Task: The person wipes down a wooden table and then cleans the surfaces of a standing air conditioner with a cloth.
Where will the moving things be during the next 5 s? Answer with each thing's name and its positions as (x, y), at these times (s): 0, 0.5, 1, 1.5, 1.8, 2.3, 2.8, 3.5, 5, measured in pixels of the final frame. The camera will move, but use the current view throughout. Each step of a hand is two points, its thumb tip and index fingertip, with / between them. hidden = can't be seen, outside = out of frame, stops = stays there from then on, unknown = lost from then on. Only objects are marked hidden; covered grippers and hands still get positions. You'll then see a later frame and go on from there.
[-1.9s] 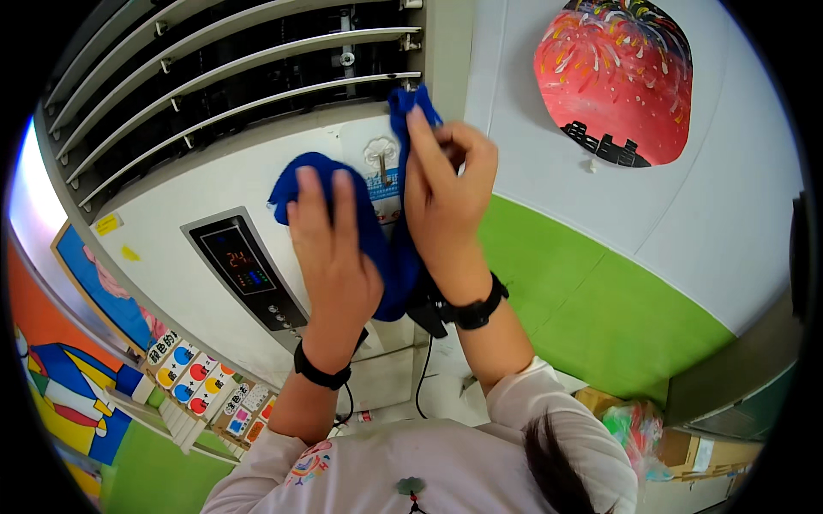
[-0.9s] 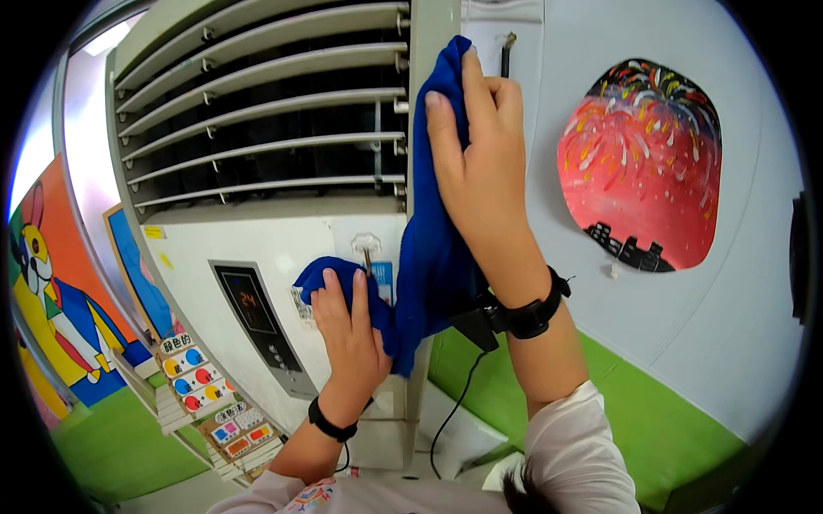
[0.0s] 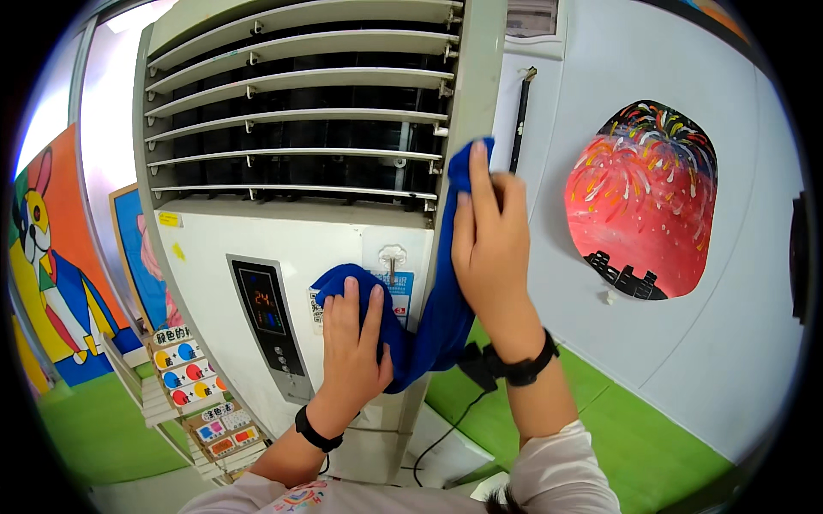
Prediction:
blue cleaning cloth: (435, 328) (444, 304) (434, 350) (413, 376) (384, 421) (372, 348) (409, 347) (412, 324) (385, 356)
left hand: (379, 343)/(375, 288) (387, 333)/(382, 275) (380, 356)/(383, 305) (363, 372)/(373, 332) (354, 419)/(360, 393) (365, 352)/(337, 317) (387, 355)/(379, 314) (413, 365)/(403, 328) (382, 386)/(382, 359)
right hand: (461, 193)/(479, 142) (480, 121)/(502, 71) (466, 214)/(494, 160) (453, 262)/(469, 220) (415, 389)/(421, 367) (392, 360)/(398, 329) (433, 324)/(456, 278) (448, 324)/(458, 275) (402, 369)/(394, 343)

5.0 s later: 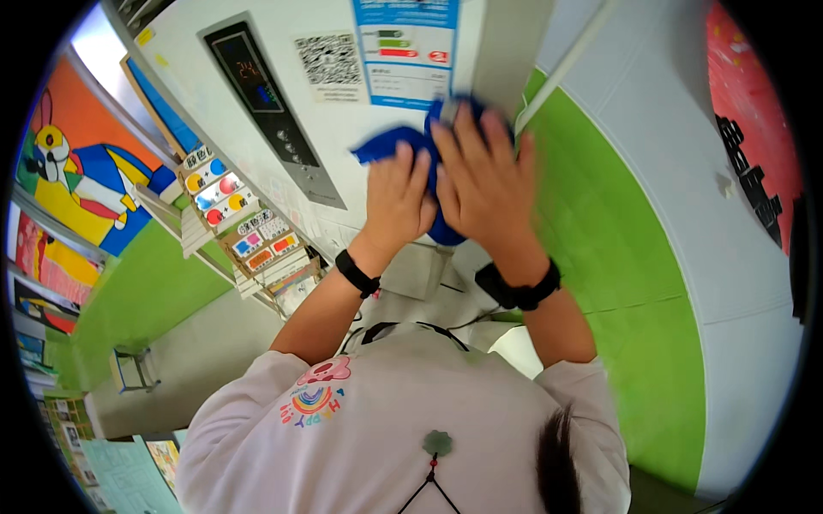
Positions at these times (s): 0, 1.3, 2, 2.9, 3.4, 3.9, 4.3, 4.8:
blue cleaning cloth: (427, 144) (303, 168) (322, 190) (321, 218) (277, 188) (276, 146) (280, 152) (290, 172)
left hand: (422, 187)/(424, 149) (300, 167)/(273, 128) (308, 175)/(319, 148) (299, 190)/(296, 154) (278, 184)/(273, 154) (287, 181)/(284, 152) (294, 185)/(291, 156) (307, 198)/(302, 173)
right hand: (447, 164)/(439, 124) (312, 157)/(307, 121) (343, 190)/(339, 164) (360, 213)/(366, 191) (279, 186)/(283, 158) (274, 182)/(282, 150) (278, 187)/(281, 157) (292, 202)/(288, 174)

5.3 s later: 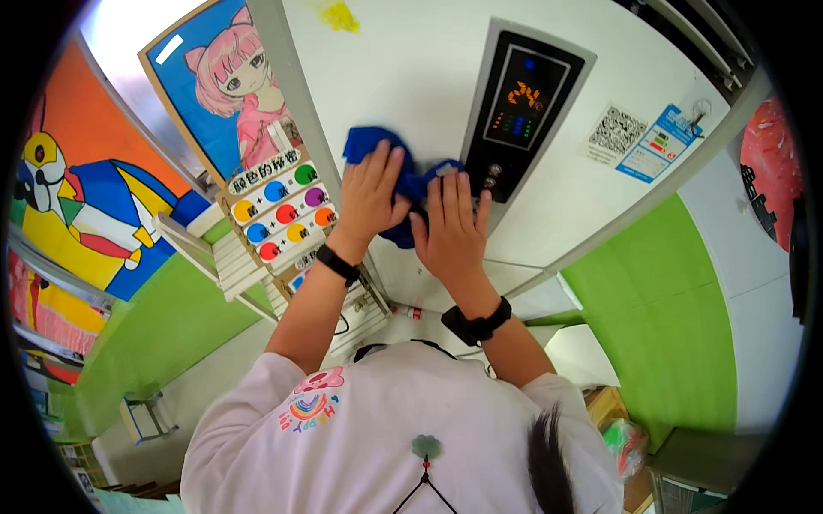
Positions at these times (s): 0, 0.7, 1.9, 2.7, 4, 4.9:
blue cleaning cloth: (411, 186) (344, 217) (338, 192) (367, 242) (363, 236) (460, 213)
left hand: (395, 192)/(395, 150) (322, 170)/(317, 117) (326, 118)/(347, 82) (353, 218)/(357, 193) (360, 231)/(345, 200) (448, 240)/(469, 223)
right hand: (419, 213)/(437, 179) (382, 203)/(391, 170) (390, 154)/(408, 109) (387, 231)/(376, 212) (376, 239)/(363, 214) (485, 202)/(511, 177)

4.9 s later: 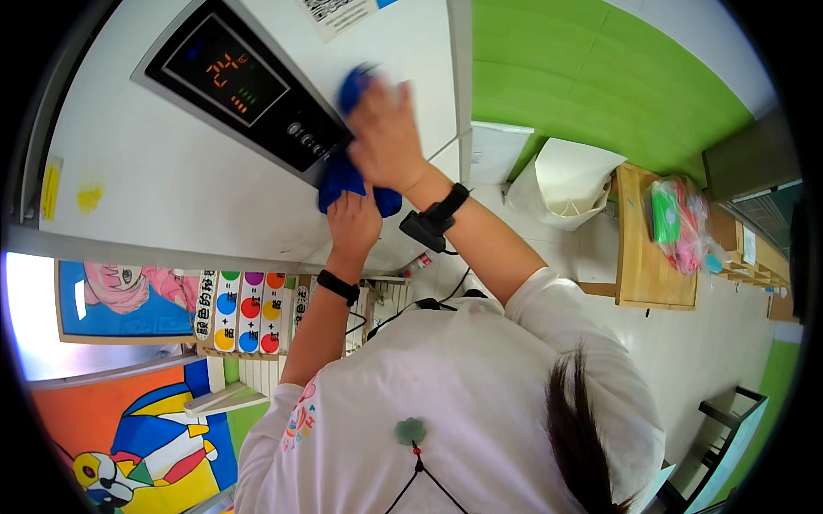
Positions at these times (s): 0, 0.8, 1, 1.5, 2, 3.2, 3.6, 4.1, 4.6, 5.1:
blue cleaning cloth: (345, 173) (404, 188) (408, 167) (411, 155) (424, 166) (427, 127) (447, 79) (424, 73) outside outside
left hand: (364, 199)/(363, 171) (373, 186)/(361, 165) (374, 155)/(357, 131) (392, 128)/(374, 118) (413, 123)/(389, 117) (383, 161)/(332, 167) (424, 68)/(335, 81) (432, 117)/(375, 107) (421, 139)/(383, 123) (353, 160)/(334, 171)
right hand: (349, 146)/(345, 109) (417, 139)/(420, 113) (417, 110)/(429, 73) (470, 168)/(477, 147) (453, 190)/(443, 183) (443, 127)/(441, 59) (458, 106)/(437, 31) (463, 87)/(434, 7) (461, 7)/outside outside

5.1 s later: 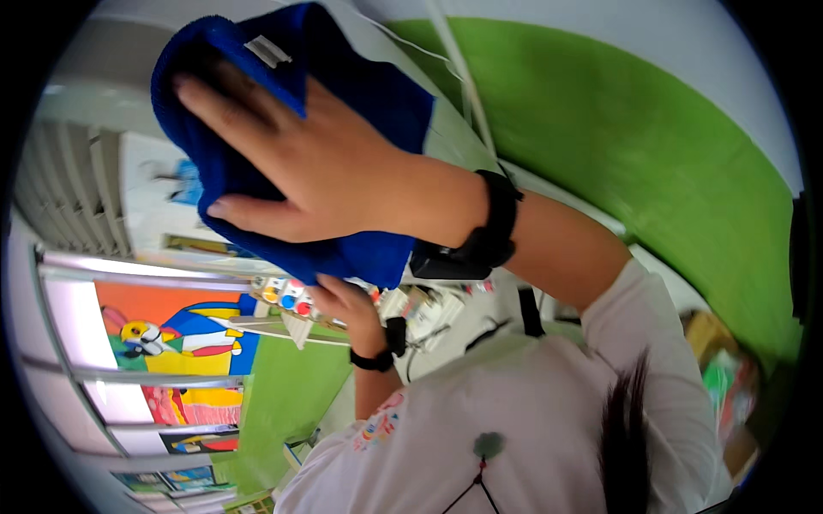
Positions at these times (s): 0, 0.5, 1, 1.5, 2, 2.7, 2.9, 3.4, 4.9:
blue cleaning cloth: (328, 90) (424, 247) (448, 236) (456, 226) (449, 256) (454, 251) (424, 260) (419, 266) (475, 252)
left hand: (318, 270)/(317, 263) (348, 273)/(308, 270) (434, 255)/(410, 240) (453, 257)/(454, 250) (409, 260)/(386, 244) (416, 268)/(392, 270) (382, 272)/(361, 275) (386, 268)/(371, 268) (464, 258)/(452, 262)
right hand: (220, 210)/(186, 90) (455, 245)/(461, 201) (466, 188)/(470, 167) (466, 180)/(471, 162) (470, 237)/(475, 205) (475, 250)/(461, 246) (457, 258)/(462, 262) (449, 263)/(443, 259) (473, 263)/(463, 249)

